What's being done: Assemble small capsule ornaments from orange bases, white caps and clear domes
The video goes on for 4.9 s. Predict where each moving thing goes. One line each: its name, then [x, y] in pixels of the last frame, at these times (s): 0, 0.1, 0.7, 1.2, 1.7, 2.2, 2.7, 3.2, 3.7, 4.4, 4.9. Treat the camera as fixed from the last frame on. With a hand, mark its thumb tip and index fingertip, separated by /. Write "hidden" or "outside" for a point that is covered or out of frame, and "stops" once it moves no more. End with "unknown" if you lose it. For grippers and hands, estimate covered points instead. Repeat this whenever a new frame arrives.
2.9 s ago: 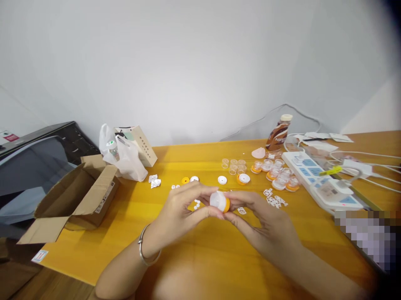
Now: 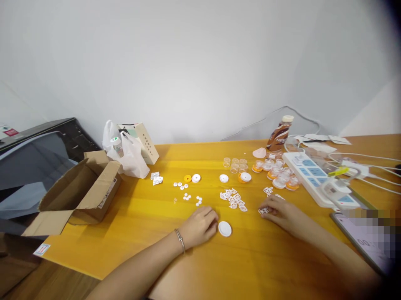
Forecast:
white lattice frame piece: [264, 211] [260, 209] [232, 202] [228, 208] [226, 210] [225, 213] [225, 216] [223, 214] [227, 209] stops
white lattice panel: [224, 196] [224, 196] [224, 196] [225, 196] [217, 194] [222, 209] [223, 214] [223, 212] [226, 207] stops
left hand: [215, 224]/[218, 223] [215, 224]/[217, 223] [219, 202]/[221, 200] [229, 198]/[229, 194] [218, 192]/[221, 190] [221, 211]/[225, 206] [223, 214]/[229, 211] [222, 211]/[229, 208] [226, 206]/[224, 206] [225, 205]/[224, 206] [226, 209]/[222, 208]
right hand: [259, 211]/[259, 212] [258, 209]/[259, 211] [233, 204]/[231, 201] [231, 210]/[233, 206] [231, 212]/[231, 208] [228, 216]/[227, 213] [226, 219]/[226, 215] [227, 216]/[225, 214] [230, 212]/[229, 209] [228, 212]/[227, 210] [228, 212]/[226, 211]

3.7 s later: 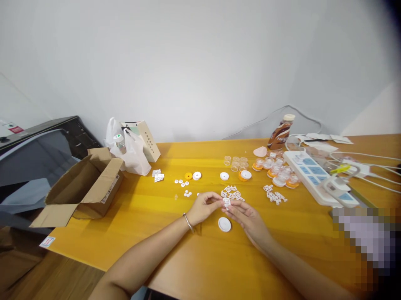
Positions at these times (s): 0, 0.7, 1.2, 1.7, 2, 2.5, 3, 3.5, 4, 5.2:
white lattice frame piece: [227, 204] [225, 205] [226, 204] [226, 207] [225, 209] [226, 207] [232, 198] [233, 197] [231, 199] [224, 208]
white lattice panel: [226, 203] [225, 202] [225, 202] [225, 206] [224, 208] [224, 204] [232, 196] [233, 195] [231, 197] [224, 207]
white lattice panel: hidden hidden hidden hidden hidden hidden [224, 194] [224, 197] [215, 195] [223, 206]
left hand: [226, 202]/[224, 203] [225, 201]/[224, 202] [226, 205]/[222, 204] [225, 204]/[223, 207] [225, 203]/[221, 209] [224, 203]/[227, 201] [219, 197]/[226, 189] [222, 200]/[224, 201] [218, 195]/[214, 196] [224, 211]/[224, 202]
right hand: [230, 207]/[230, 205] [228, 207]/[228, 206] [228, 208]/[226, 207] [227, 208]/[226, 210] [226, 210]/[225, 211] [229, 207]/[225, 206] [234, 202]/[235, 201] [236, 202]/[236, 200] [234, 204]/[235, 202] [227, 214]/[226, 212]

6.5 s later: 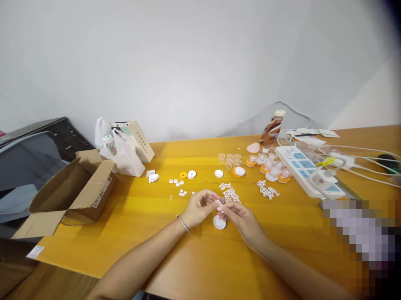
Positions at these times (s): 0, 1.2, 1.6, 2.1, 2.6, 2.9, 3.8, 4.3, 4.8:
orange base with white cap: [220, 223] [220, 222] [221, 222] [218, 218] [219, 218] [223, 211] [219, 179] [219, 185] [220, 180]
white lattice frame piece: [220, 206] [219, 218] hidden hidden hidden hidden [215, 172] stops
clear dome: [222, 158] [222, 158] [222, 158] [222, 158] [222, 157] [218, 154] [214, 164] [215, 171] [217, 170]
left hand: [222, 203]/[219, 199] [222, 221]/[221, 221] [220, 220]/[221, 222] [220, 210]/[219, 201] [223, 160]/[225, 150] [218, 154]/[217, 148] [214, 177]/[218, 157] [214, 178]/[220, 163] [215, 178]/[217, 166]
right hand: [223, 207]/[222, 211] [219, 225]/[220, 217] [219, 224]/[220, 216] [219, 222]/[216, 216] [219, 227]/[219, 214] [222, 219]/[221, 208] [215, 186]/[211, 175] [219, 189]/[212, 183] [215, 188]/[210, 177]

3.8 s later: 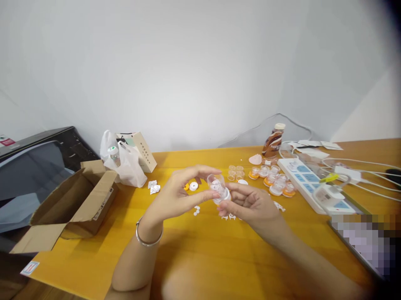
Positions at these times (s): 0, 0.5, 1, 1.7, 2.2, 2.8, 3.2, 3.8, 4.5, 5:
orange base with white cap: [222, 197] [221, 204] [223, 199] [223, 199] [225, 197] [229, 209] [227, 202] [226, 200] [224, 201] [227, 204]
white lattice frame piece: [217, 188] [219, 193] [220, 190] [221, 189] [222, 186] [226, 190] [224, 188] [223, 186] [221, 188] [224, 191]
clear dome: [216, 183] [218, 191] [219, 189] [220, 188] [221, 186] [226, 193] [224, 188] [223, 186] [221, 187] [223, 190]
left hand: [217, 195]/[221, 174] [216, 196]/[222, 180] [218, 196]/[219, 183] [225, 195]/[217, 185] [222, 190]/[219, 177] [220, 192]/[229, 180] [219, 188]/[227, 167] [217, 184]/[221, 159] [214, 183]/[225, 161] [223, 184]/[229, 184]
right hand: [218, 204]/[214, 191] [222, 207]/[215, 200] [218, 206]/[213, 193] [217, 206]/[213, 196] [219, 202]/[218, 199] [233, 207]/[231, 214] [224, 205]/[223, 208] [223, 203]/[221, 203] [222, 206]/[219, 204] [226, 205]/[228, 213]

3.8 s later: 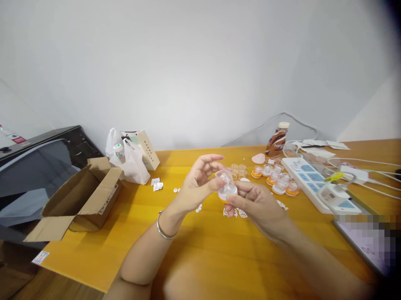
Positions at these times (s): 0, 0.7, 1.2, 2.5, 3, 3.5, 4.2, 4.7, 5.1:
orange base with white cap: [228, 193] [226, 194] [229, 196] [231, 185] [229, 183] [230, 184] [252, 171] [259, 179] [260, 180]
white lattice frame piece: [226, 181] [224, 183] [226, 184] [227, 175] [224, 172] [226, 175] hidden hidden hidden
clear dome: [225, 179] [224, 180] [225, 183] [226, 173] [223, 171] [225, 173] [248, 170] [258, 174] [260, 174]
left hand: [219, 177]/[224, 155] [216, 176]/[228, 157] [225, 178]/[231, 178] [238, 189]/[239, 181] [235, 186]/[231, 177] [236, 188]/[236, 180] [238, 194]/[232, 169] [234, 251]/[242, 238] [235, 254]/[244, 242]
right hand: [225, 196]/[223, 197] [224, 199]/[222, 198] [228, 197]/[230, 206] [239, 185]/[225, 191] [232, 186]/[223, 186] [236, 178]/[228, 186] [247, 169]/[251, 167] [255, 180]/[257, 175] [258, 178]/[262, 171]

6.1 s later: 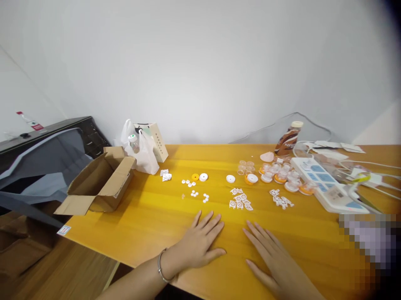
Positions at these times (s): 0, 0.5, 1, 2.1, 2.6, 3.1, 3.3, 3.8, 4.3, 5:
small white disc: [184, 182] [184, 182] [184, 182] [225, 236] [225, 236] [225, 236] [225, 236] hidden hidden hidden
orange disc base: [195, 177] [195, 177] [195, 177] [195, 177] [195, 177] [195, 177] [196, 174] [225, 236] [227, 237] [226, 233]
right hand: [251, 259]/[243, 230] [250, 267]/[247, 237] [250, 266]/[247, 236] [250, 265]/[248, 236] [251, 266]/[248, 237] [251, 265]/[248, 237] [251, 265]/[248, 237] [250, 265]/[247, 236] [236, 248]/[234, 231] [231, 238]/[229, 231]

